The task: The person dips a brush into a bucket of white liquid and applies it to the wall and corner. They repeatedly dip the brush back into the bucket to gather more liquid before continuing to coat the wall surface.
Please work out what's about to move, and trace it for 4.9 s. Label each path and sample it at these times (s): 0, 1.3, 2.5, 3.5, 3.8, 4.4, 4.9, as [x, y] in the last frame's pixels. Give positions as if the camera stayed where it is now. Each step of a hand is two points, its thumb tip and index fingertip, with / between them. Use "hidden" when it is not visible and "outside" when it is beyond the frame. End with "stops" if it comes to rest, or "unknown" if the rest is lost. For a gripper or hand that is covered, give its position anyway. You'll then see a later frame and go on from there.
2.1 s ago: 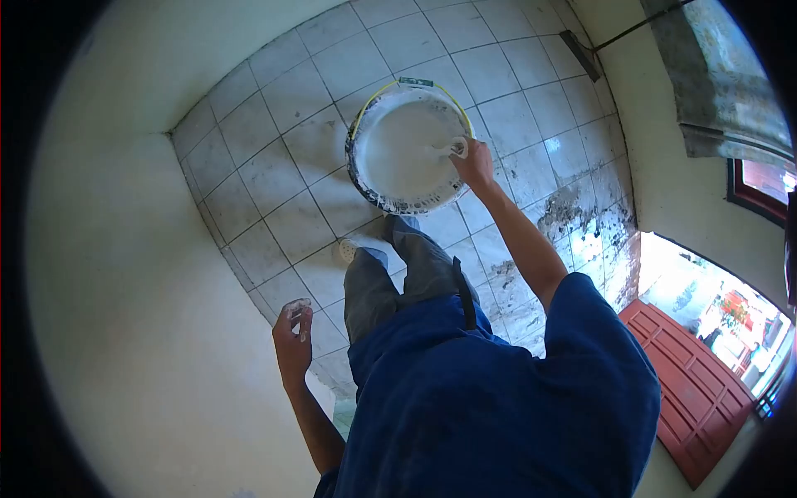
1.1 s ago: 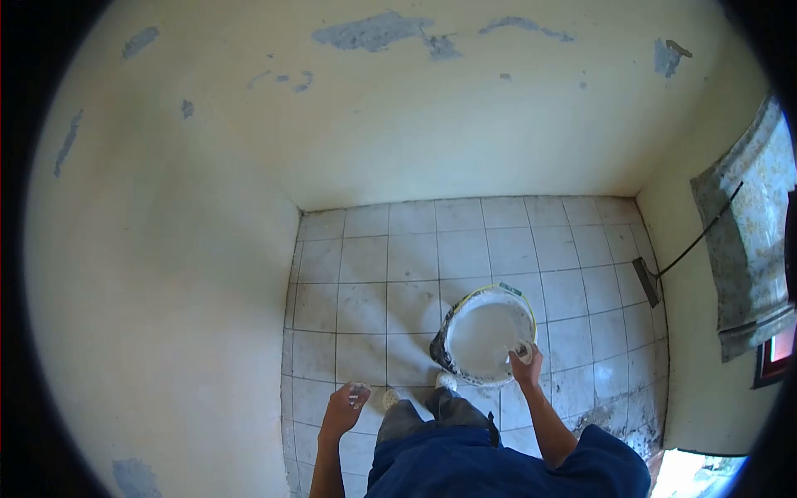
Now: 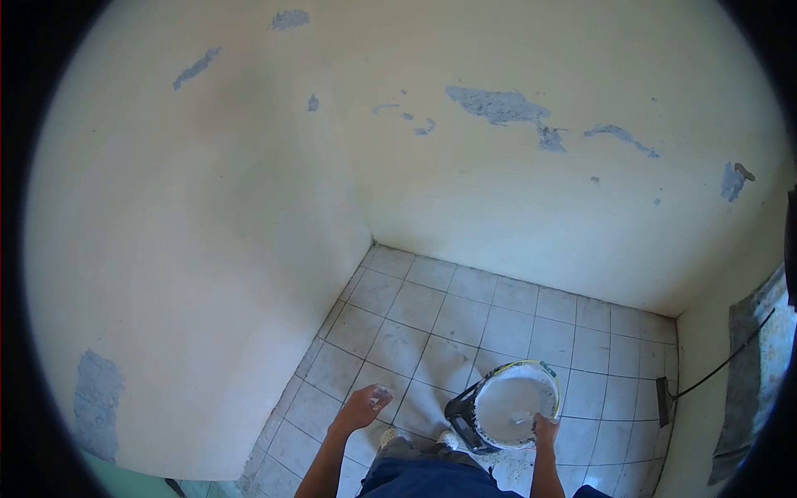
paint-covered flat brush: [528, 421] [530, 430] [543, 428] [542, 429] [544, 424] [545, 415] [547, 411]
left hand: [391, 398]/[386, 396] [385, 412]/[381, 408] [479, 405]/[477, 400] [490, 384]/[481, 384] [488, 378]/[478, 382] [489, 381]/[477, 388] [486, 377]/[479, 389]
right hand: [536, 416]/[538, 418] [531, 434]/[535, 426] [546, 427]/[554, 424] [542, 430]/[551, 426] [542, 424]/[550, 420] [543, 417]/[550, 417] [547, 410]/[554, 411]

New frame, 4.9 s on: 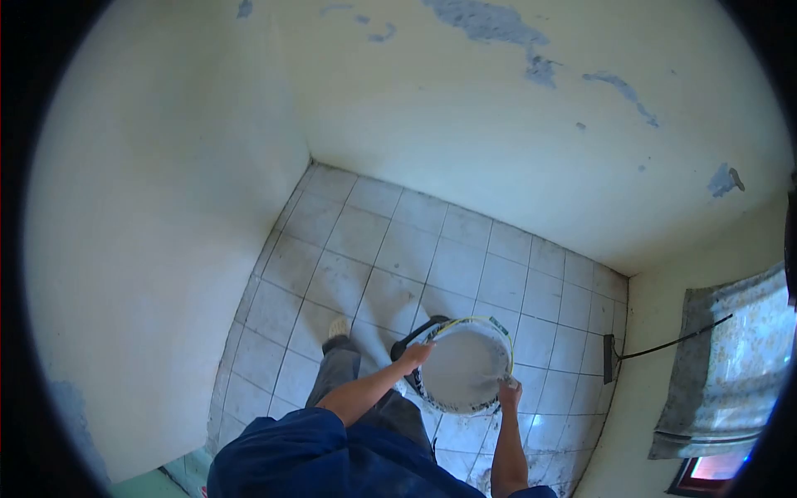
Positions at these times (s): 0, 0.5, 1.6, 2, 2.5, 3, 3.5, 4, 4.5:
paint bucket with yellow handle: [464, 365] [423, 312] [364, 233] [364, 235] [365, 234] [368, 228] stops
paint-covered flat brush: [499, 380] [461, 327] [398, 240] [401, 237] [402, 242] [401, 231] [398, 221] [381, 213] [376, 210]
left hand: [434, 342]/[427, 352] [379, 273]/[375, 287] [315, 198]/[325, 219] [318, 205]/[316, 230] [322, 216]/[311, 225] [334, 213]/[322, 224] [334, 223]/[326, 225] [355, 194]/[353, 185] [379, 205]/[376, 198]
right hand: [500, 379]/[507, 379] [467, 326]/[473, 325] [408, 233]/[411, 236] [408, 232]/[412, 237] [406, 235]/[421, 238] [404, 228]/[413, 228] [404, 222]/[406, 211] [391, 212]/[389, 204] [384, 209]/[380, 204]

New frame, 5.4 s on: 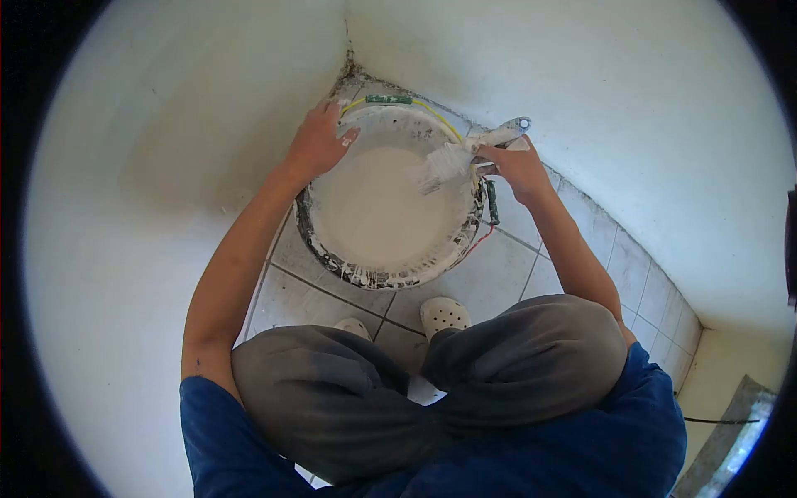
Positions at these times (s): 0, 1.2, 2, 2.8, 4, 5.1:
paint-covered flat brush: [471, 152] [482, 160] [478, 162] [532, 132] [681, 80] [568, 93]
left hand: [354, 129]/[339, 102] [389, 127]/[379, 103] [374, 119]/[362, 107] [467, 78]/[458, 75] [565, 86]/[559, 71] [507, 75]/[495, 67]
right hand: [475, 146]/[475, 144] [478, 168]/[479, 157] [476, 173]/[474, 160] [551, 125]/[534, 113] [673, 74]/[672, 54] [569, 97]/[555, 78]

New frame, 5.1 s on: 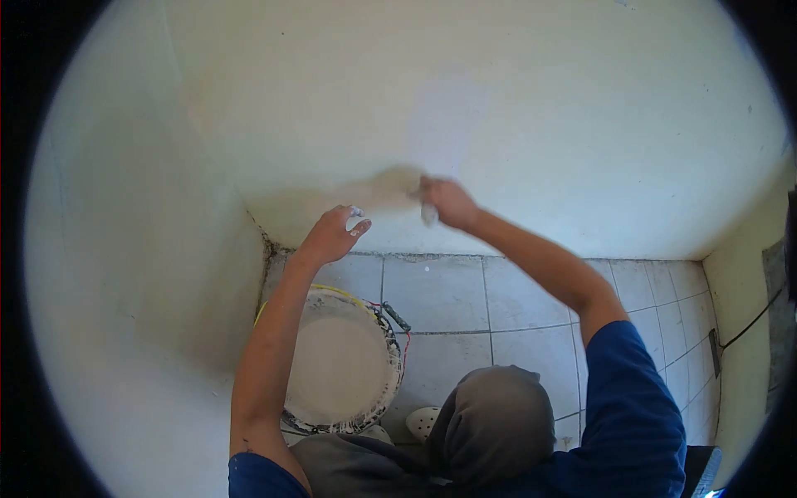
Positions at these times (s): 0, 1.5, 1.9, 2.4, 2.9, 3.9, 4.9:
paint-covered flat brush: [426, 199] [377, 64] [354, 213] [337, 199] [330, 34] [356, 215] [331, 331]
left hand: [367, 223]/[358, 217] [346, 228]/[338, 223] [331, 245]/[319, 237] [338, 248]/[326, 239] [334, 255]/[323, 251] [293, 259]/[293, 255] [299, 287]/[299, 285]
right hand: [428, 202]/[410, 193] [373, 66]/[342, 37] [365, 220]/[345, 214] [348, 204]/[332, 200] [323, 43]/[299, 21] [354, 224]/[343, 218] [326, 335]/[317, 326]

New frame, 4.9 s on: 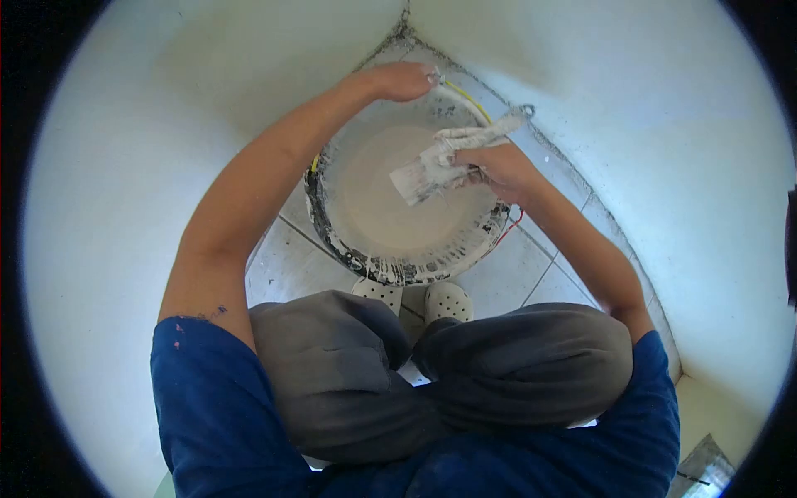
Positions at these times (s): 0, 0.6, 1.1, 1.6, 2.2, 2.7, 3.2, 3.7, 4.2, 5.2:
paint-covered flat brush: [458, 156] [557, 113] [766, 192] [709, 166] [680, 185] [640, 195] [696, 152] hidden [702, 104] [738, 62]
left hand: [441, 83]/[433, 82] [459, 58]/[455, 54] [644, 155]/[644, 148] [623, 154]/[624, 146] [619, 161]/[617, 152] [617, 157]/[618, 149] [616, 143]/[615, 136] [610, 127]/[610, 119] [616, 126]/[613, 117] [612, 52]/outside
right hand: [453, 157]/[441, 138] [564, 107]/[548, 88] [760, 177]/[769, 165] [705, 164]/[710, 145] [676, 186]/[677, 169] [644, 197]/[641, 178] [692, 155]/[694, 137] unknown

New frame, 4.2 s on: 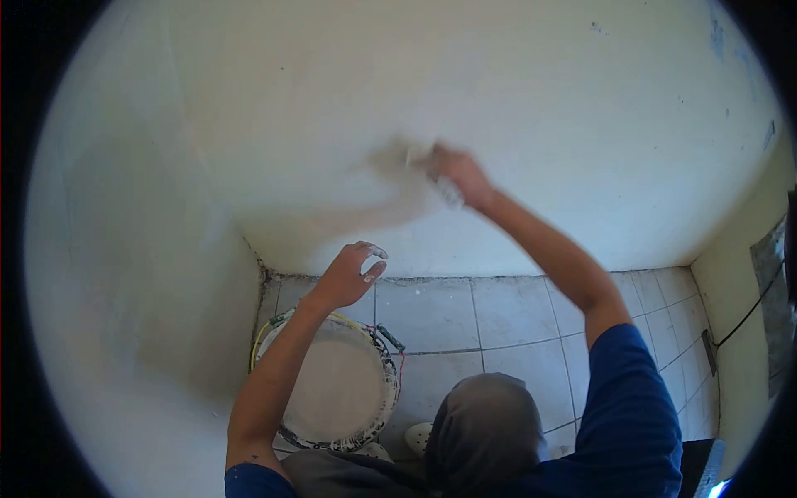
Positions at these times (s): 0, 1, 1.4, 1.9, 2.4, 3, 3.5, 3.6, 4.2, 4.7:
paint-covered flat brush: [432, 173] [425, 106] outside [384, 134] [385, 197] [325, 200] [285, 103] [304, 226] [327, 318] [342, 334]
left hand: [384, 267]/[383, 259] [344, 229]/[318, 198] [353, 249]/[329, 220] [348, 247]/[314, 219] [348, 249]/[311, 232] [311, 235]/[287, 212] [311, 278]/[300, 277] [291, 289]/[281, 294] [258, 342]/[249, 337] [255, 405]/[272, 396]
right hand: [434, 176]/[416, 164] [430, 115]/[417, 100] outside [382, 139]/[358, 130] [379, 194]/[374, 189] [330, 199]/[313, 197] [288, 110]/[274, 105] [312, 216]/[296, 214] [324, 335]/[312, 320] [342, 347]/[330, 338]

